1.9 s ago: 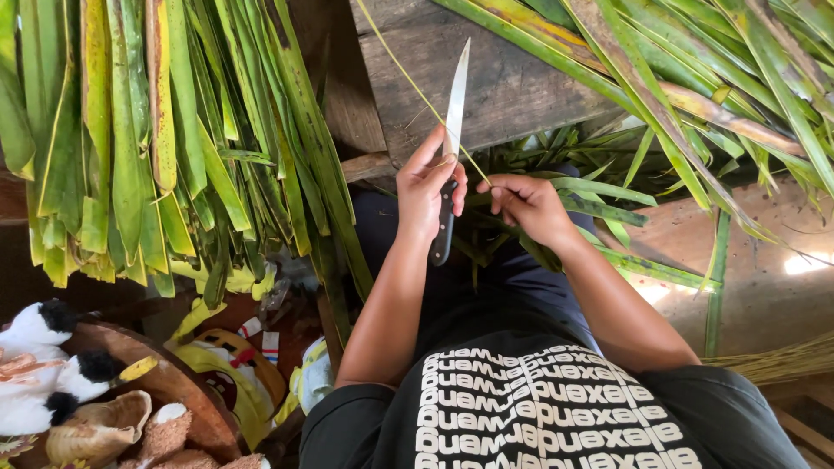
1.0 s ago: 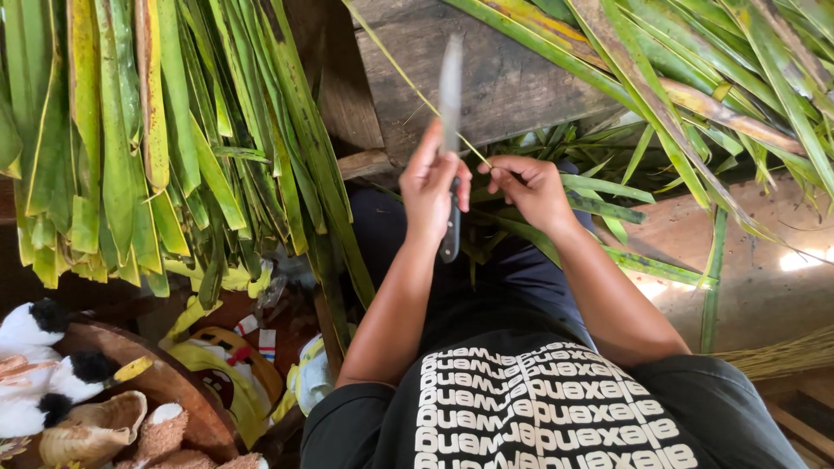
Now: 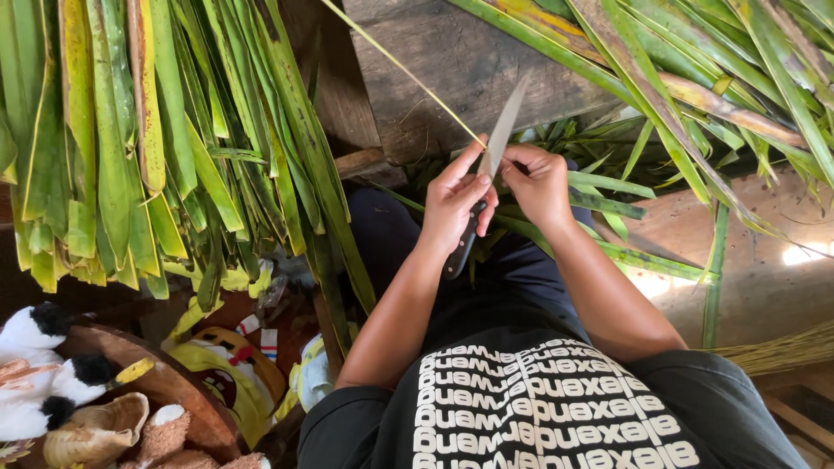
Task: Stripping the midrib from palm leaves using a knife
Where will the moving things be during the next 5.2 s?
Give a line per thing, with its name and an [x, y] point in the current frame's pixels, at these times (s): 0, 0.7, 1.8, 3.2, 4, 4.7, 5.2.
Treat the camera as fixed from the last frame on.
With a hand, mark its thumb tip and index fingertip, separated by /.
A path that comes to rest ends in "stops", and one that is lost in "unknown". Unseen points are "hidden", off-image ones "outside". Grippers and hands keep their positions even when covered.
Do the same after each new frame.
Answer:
black-handled knife: [487, 171] [483, 166] [486, 169] [474, 156] [469, 157] [500, 177] [497, 179]
thin palm leaf midrib: [427, 90] [438, 89] [445, 94] [438, 88] [438, 92] [466, 97] [472, 99]
left hand: [487, 178]/[480, 135] [483, 172]/[473, 129] [483, 176]/[472, 136] [475, 169]/[463, 131] [472, 167]/[458, 127] [500, 187]/[492, 143] [500, 184]/[486, 139]

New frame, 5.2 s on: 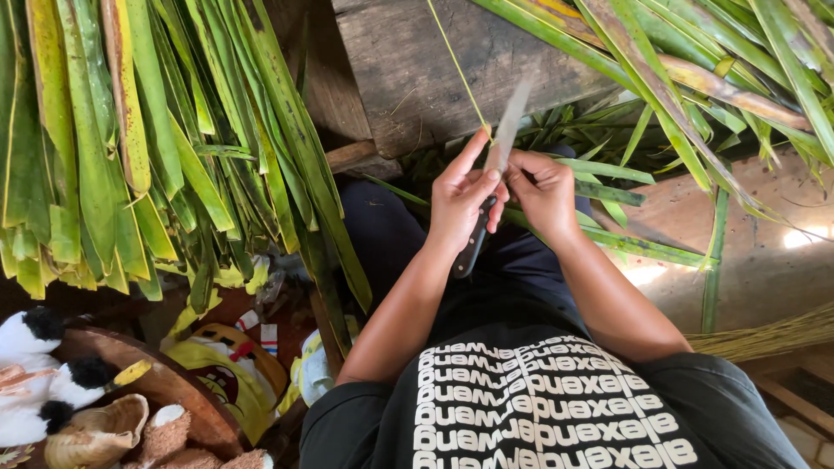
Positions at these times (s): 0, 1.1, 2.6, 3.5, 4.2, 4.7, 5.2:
black-handled knife: [494, 169] [454, 140] [493, 175] [494, 163] [465, 143] [493, 163] [471, 145]
thin palm leaf midrib: [467, 86] [434, 88] [454, 88] [456, 82] [430, 83] [454, 84] [438, 83]
left hand: [497, 174]/[482, 128] [459, 150]/[445, 109] [495, 183]/[490, 138] [492, 176]/[483, 131] [467, 159]/[451, 117] [494, 177]/[483, 131] [473, 162]/[459, 117]
right hand: [505, 169]/[497, 159] [502, 181]/[492, 174] [507, 166]/[504, 159] [505, 146]/[501, 143] [505, 166]/[501, 161] [505, 149]/[500, 149] [504, 163]/[499, 157]

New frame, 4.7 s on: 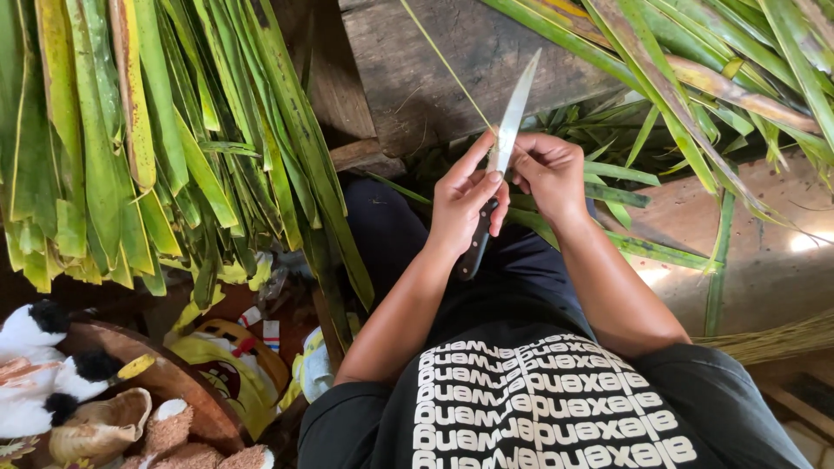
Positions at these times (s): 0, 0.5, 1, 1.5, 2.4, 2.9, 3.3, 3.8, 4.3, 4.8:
black-handled knife: [498, 163] [477, 144] [493, 155] [495, 155] [497, 161] [473, 145] [486, 155] [469, 145] [458, 141] [466, 145]
thin palm leaf midrib: [460, 83] [444, 82] [458, 85] [457, 84] [457, 78] [444, 80] [456, 95] [454, 106] [455, 118] [462, 125]
left hand: [499, 177]/[489, 131] [478, 161]/[464, 116] [494, 171]/[485, 127] [494, 168]/[485, 126] [498, 175]/[486, 128] [474, 161]/[459, 117] [486, 170]/[474, 125] [471, 160]/[457, 118] [461, 156]/[444, 113] [466, 158]/[451, 116]
right hand: [510, 148]/[506, 149] [510, 162]/[504, 157] [507, 158]/[504, 154] [505, 153]/[505, 143] [511, 150]/[506, 147] [502, 167]/[499, 164] [499, 149]/[495, 142] [498, 160]/[494, 155] [490, 159]/[486, 154] [490, 150]/[486, 147]

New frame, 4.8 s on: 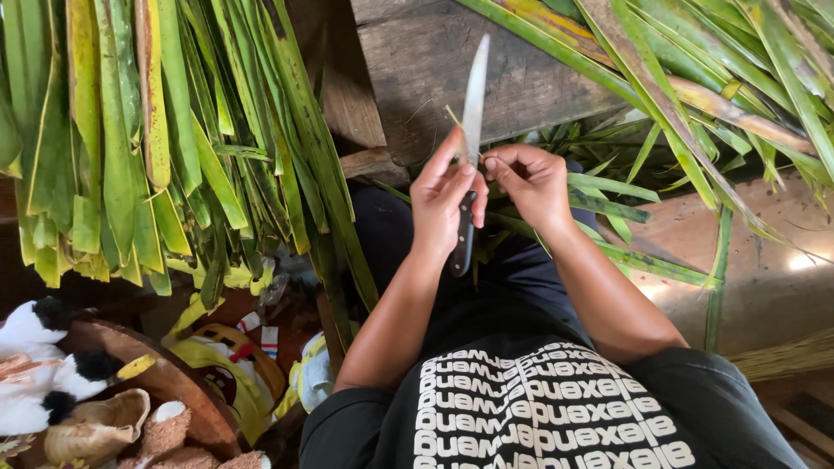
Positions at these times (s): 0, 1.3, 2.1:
black-handled knife: [469, 155] [489, 165] [467, 147]
left hand: [470, 168]/[456, 127] [492, 179]/[481, 134] [468, 164]/[458, 120]

